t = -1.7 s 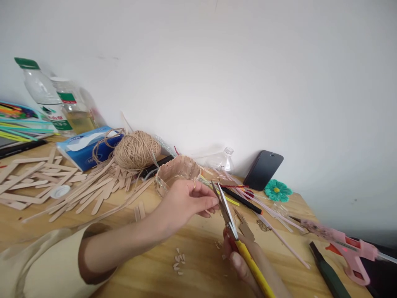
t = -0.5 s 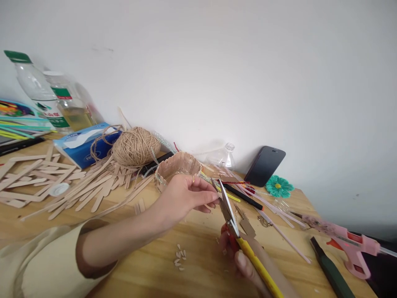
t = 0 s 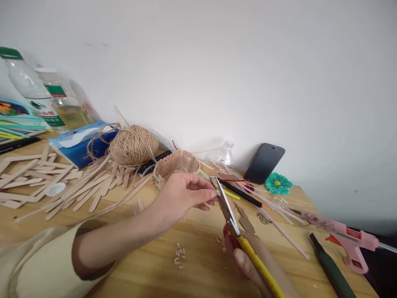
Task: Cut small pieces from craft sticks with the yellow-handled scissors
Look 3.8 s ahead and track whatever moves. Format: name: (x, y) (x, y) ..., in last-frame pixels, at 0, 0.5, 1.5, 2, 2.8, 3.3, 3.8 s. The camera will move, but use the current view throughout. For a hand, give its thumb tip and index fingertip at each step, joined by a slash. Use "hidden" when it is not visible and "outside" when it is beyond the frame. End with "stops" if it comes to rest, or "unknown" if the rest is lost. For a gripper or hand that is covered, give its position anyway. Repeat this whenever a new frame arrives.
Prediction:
yellow and red handled scissors: (239, 236) (238, 236) (236, 238) (236, 237) (236, 238) (235, 239) (259, 234)
small trimmed craft stick piece: (219, 194) (218, 193) (217, 195) (216, 195) (216, 200) (215, 200) (225, 219)
left hand: (218, 192)/(216, 195) (218, 192)/(215, 194) (217, 195)/(215, 197) (216, 193)/(213, 196) (215, 200)/(214, 202) (216, 200)/(216, 204) (226, 218)/(223, 220)
right hand: (233, 250)/(236, 257) (224, 247)/(233, 258) (221, 243)/(237, 259) (232, 252)/(225, 256) (223, 248)/(228, 256) (217, 241)/(237, 261) (225, 236)/(234, 246)

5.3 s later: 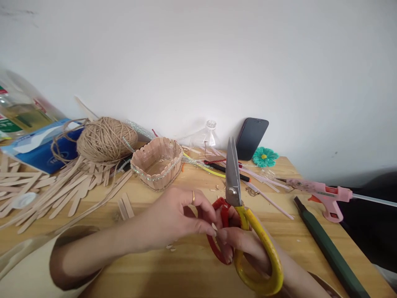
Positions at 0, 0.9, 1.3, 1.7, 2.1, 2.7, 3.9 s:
yellow and red handled scissors: (238, 212) (231, 230) (228, 232) (227, 217) stops
small trimmed craft stick piece: (215, 228) (212, 218) (210, 218) (174, 229) (166, 228) (167, 229) hidden
left hand: (219, 229)/(217, 228) (214, 216)/(211, 218) (210, 218)/(209, 218) (173, 227)/(175, 232) (158, 224)/(165, 228) (163, 225)/(165, 229) (168, 225)/(171, 228)
right hand: (217, 236)/(227, 251) (222, 229)/(223, 229) (220, 230)/(222, 231) (211, 220)/(218, 226) (210, 218)/(216, 225) stops

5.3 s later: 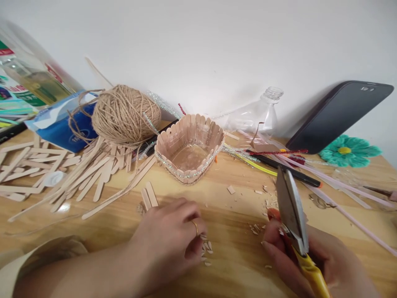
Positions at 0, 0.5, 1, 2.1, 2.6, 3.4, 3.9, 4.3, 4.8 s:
yellow and red handled scissors: (303, 257) (305, 256) (306, 255) (308, 271) (349, 297) (317, 281) outside outside outside
small trimmed craft stick piece: hidden hidden hidden (269, 287) (278, 278) (268, 228) (266, 223) (265, 226) (268, 231)
left hand: (195, 231)/(200, 237) (196, 229)/(199, 237) (194, 231)/(198, 238) outside (269, 283)/(264, 275) (268, 235)/(266, 236) (262, 225)/(259, 230) (264, 229)/(258, 231) (267, 235)/(261, 237)

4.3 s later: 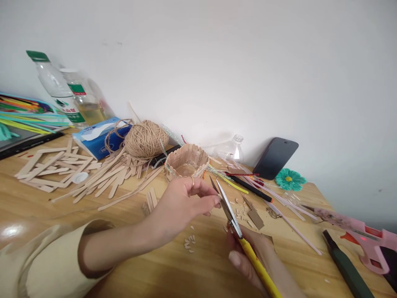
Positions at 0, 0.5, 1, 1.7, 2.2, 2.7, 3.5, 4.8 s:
yellow and red handled scissors: (241, 238) (242, 239) (243, 241) (242, 240) (252, 225) (249, 224) (252, 218) (257, 220)
small trimmed craft stick piece: (220, 198) (221, 199) (219, 200) (217, 200) (200, 213) hidden hidden hidden
left hand: (220, 199)/(217, 201) (220, 200)/(218, 202) (220, 201)/(217, 203) (218, 202)/(217, 203) (199, 214)/(199, 219) (177, 220)/(179, 226) (184, 222)/(184, 225) (189, 225)/(192, 229)
right hand: (229, 252)/(234, 255) (233, 256)/(236, 257) (223, 249)/(239, 260) (221, 245)/(247, 260) (243, 227)/(253, 253) (239, 226)/(248, 252) (236, 217)/(252, 247) (238, 218)/(252, 243)

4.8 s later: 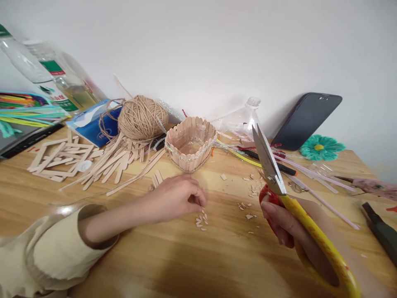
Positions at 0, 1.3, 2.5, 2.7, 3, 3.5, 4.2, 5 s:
yellow and red handled scissors: (283, 199) (247, 188) (245, 181) stops
right hand: (257, 197)/(276, 224) (250, 199)/(253, 184) (212, 203)/(208, 210) (211, 204)/(208, 210) (212, 204)/(209, 211) (211, 203)/(207, 210) (212, 213)/(205, 216) (212, 213)/(208, 219)

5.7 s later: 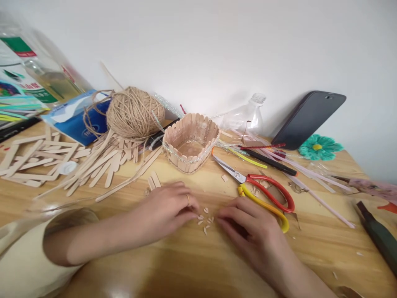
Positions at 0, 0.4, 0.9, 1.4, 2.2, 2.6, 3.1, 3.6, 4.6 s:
yellow and red handled scissors: (249, 184) (249, 184) (249, 184) (249, 184) (249, 184) (249, 184) (249, 184) (250, 192) outside
square wood chip: (225, 177) (225, 177) (225, 177) (225, 177) (225, 177) (225, 183) (234, 279) (198, 270) hidden
left hand: (199, 213)/(199, 216) (198, 229)/(198, 217) (199, 221)/(195, 218) (202, 216)/(201, 217) (193, 197)/(200, 203) (192, 199)/(199, 202) outside/(238, 279) (206, 277)/(195, 267) (248, 200)/(248, 198)
right hand: (221, 218)/(215, 222) (218, 227)/(216, 229) (216, 221)/(216, 227) (218, 219)/(214, 225) (241, 187)/(232, 181) (228, 181)/(231, 185) outside/(245, 295) (262, 206)/(261, 191) outside/(342, 203)

